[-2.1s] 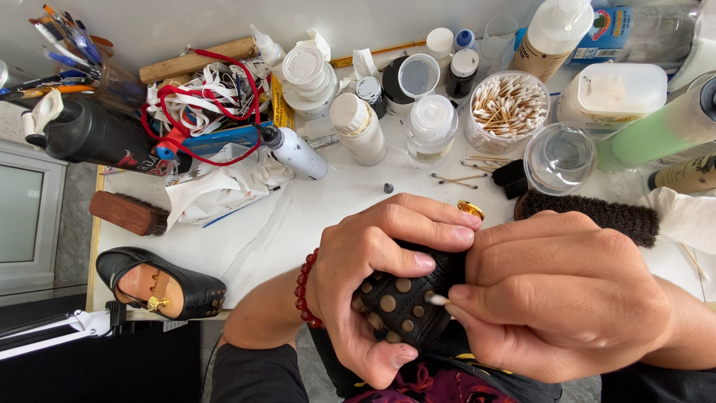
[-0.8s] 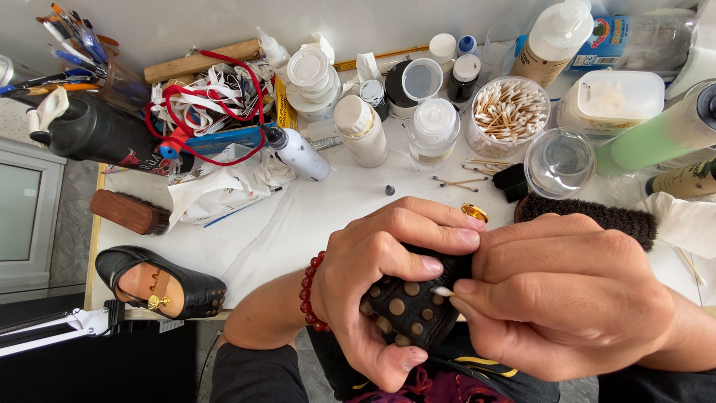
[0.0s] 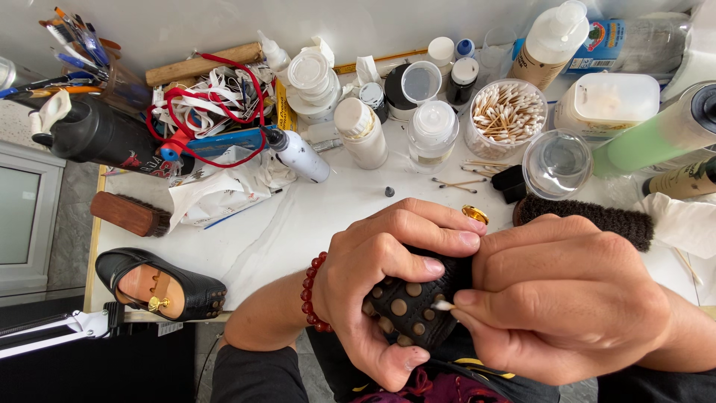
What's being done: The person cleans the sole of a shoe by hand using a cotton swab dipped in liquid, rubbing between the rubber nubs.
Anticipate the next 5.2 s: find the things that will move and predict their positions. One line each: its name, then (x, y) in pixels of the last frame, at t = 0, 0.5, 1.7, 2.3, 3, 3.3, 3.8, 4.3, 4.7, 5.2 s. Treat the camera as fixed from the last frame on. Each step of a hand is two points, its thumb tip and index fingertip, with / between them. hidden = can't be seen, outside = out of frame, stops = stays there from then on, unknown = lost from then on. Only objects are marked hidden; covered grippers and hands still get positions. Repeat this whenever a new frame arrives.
black leather loafer with brown sole nubs: (415, 298) (414, 297) (414, 304) (443, 277) (450, 311) (453, 313) (461, 322) (465, 326) (466, 326) (471, 322)
wooden cotton swab: (451, 307) (452, 293) (454, 307) (521, 267) (544, 278) (550, 296) (543, 308) (516, 314) (518, 314) (522, 308)
left hand: (428, 345)/(431, 268) (429, 347)/(433, 266) (428, 354)/(431, 273) (449, 337)/(437, 242) (456, 366)/(430, 267) (467, 367)/(455, 269) (474, 377)/(464, 277) (475, 380)/(470, 284) (477, 382)/(471, 285) (477, 375)/(472, 281)
right hand: (459, 304)/(480, 306) (455, 296)/(479, 294) (460, 308)/(486, 310) (491, 267)/(513, 268) (513, 280)/(543, 280) (518, 297)/(536, 293) (529, 311)/(527, 305) (527, 316)/(552, 324) (530, 319)/(566, 330) (528, 318)/(566, 325)

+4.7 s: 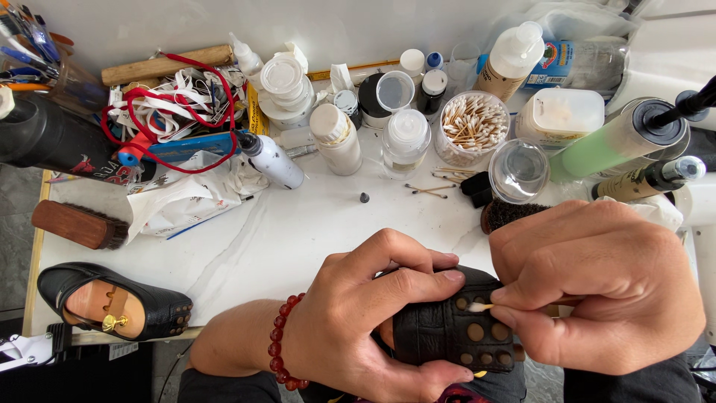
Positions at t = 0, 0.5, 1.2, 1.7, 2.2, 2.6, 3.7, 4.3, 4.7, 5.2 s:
black leather loafer with brown sole nubs: (447, 321) (452, 318) (444, 312) (441, 315) (447, 325) (446, 330) (446, 337) (445, 338) (444, 338) (440, 320)
wooden cotton swab: (494, 307) (497, 302) (526, 291) (517, 292) (520, 295) (517, 302) (513, 310) (516, 310) (517, 310) (516, 278)
left hand: (459, 376)/(452, 282) (459, 369)/(452, 278) (461, 364)/(434, 275) (462, 366)/(439, 276) (457, 381)/(446, 287) (458, 386)/(446, 291) (457, 390)/(448, 295) (455, 389)/(447, 296) (454, 390)/(447, 297) (454, 370)/(433, 278)
right hand: (505, 311)/(538, 319) (503, 310)/(536, 314) (501, 304)/(519, 297) (490, 303)/(519, 299) (494, 305)/(524, 308) (495, 318)/(518, 314) (504, 322)/(531, 327) (506, 325)/(530, 329) (500, 325)/(533, 327) (489, 285)/(527, 290)

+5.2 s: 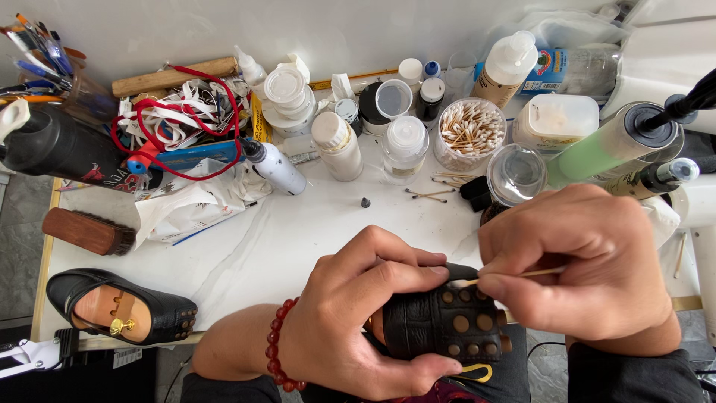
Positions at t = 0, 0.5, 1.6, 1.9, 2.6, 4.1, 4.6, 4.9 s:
black leather loafer with brown sole nubs: (439, 318) (438, 317) (443, 331) (444, 332) (445, 335) (444, 318) (447, 315) (448, 313)
wooden cotton swab: (510, 276) (513, 296) (487, 327) (478, 330) (478, 339) (483, 314) (506, 323) (501, 318)
left hand: (452, 366)/(431, 277) (418, 392)/(444, 256) outside/(469, 278) outside/(470, 277) outside/(465, 279) (466, 402)/(452, 264) (470, 394)/(448, 257) (468, 390)/(449, 254)
right hand: (484, 284)/(521, 287) (489, 310)/(509, 301) (495, 333)/(499, 322) (487, 328)/(503, 323) (483, 336)/(504, 345) (495, 320)/(506, 324) (503, 319)/(512, 320) (500, 316)/(509, 314)

